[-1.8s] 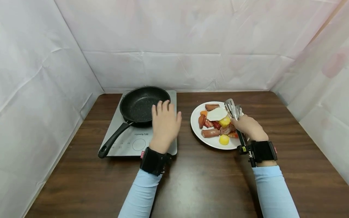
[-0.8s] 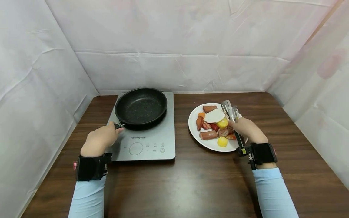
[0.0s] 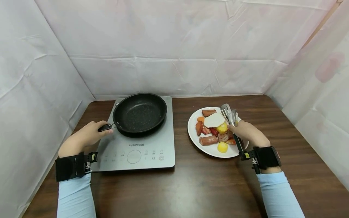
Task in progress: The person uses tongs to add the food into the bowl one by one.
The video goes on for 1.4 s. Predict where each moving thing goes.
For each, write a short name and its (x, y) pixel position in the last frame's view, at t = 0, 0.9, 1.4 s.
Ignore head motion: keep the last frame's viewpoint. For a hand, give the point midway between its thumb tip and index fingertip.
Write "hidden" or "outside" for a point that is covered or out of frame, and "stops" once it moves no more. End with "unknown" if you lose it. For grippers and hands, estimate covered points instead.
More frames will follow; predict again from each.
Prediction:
metal tongs: (233, 124) (230, 114) (229, 114)
right hand: (233, 129) (231, 115) (227, 115)

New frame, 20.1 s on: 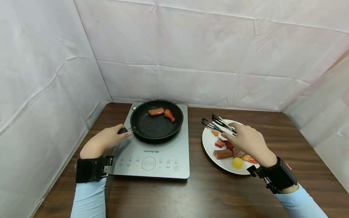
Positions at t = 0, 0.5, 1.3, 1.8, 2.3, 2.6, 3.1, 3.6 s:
metal tongs: (226, 128) (230, 134) (229, 137) (229, 136) (228, 136) (227, 135) (220, 126) (196, 113)
small orange nugget: (215, 133) (215, 133) (216, 131) (216, 130) (215, 130) (214, 129) (206, 120) (181, 109)
right hand: (224, 131) (230, 138) (229, 141) (229, 140) (229, 141) (228, 140) (219, 130) (194, 116)

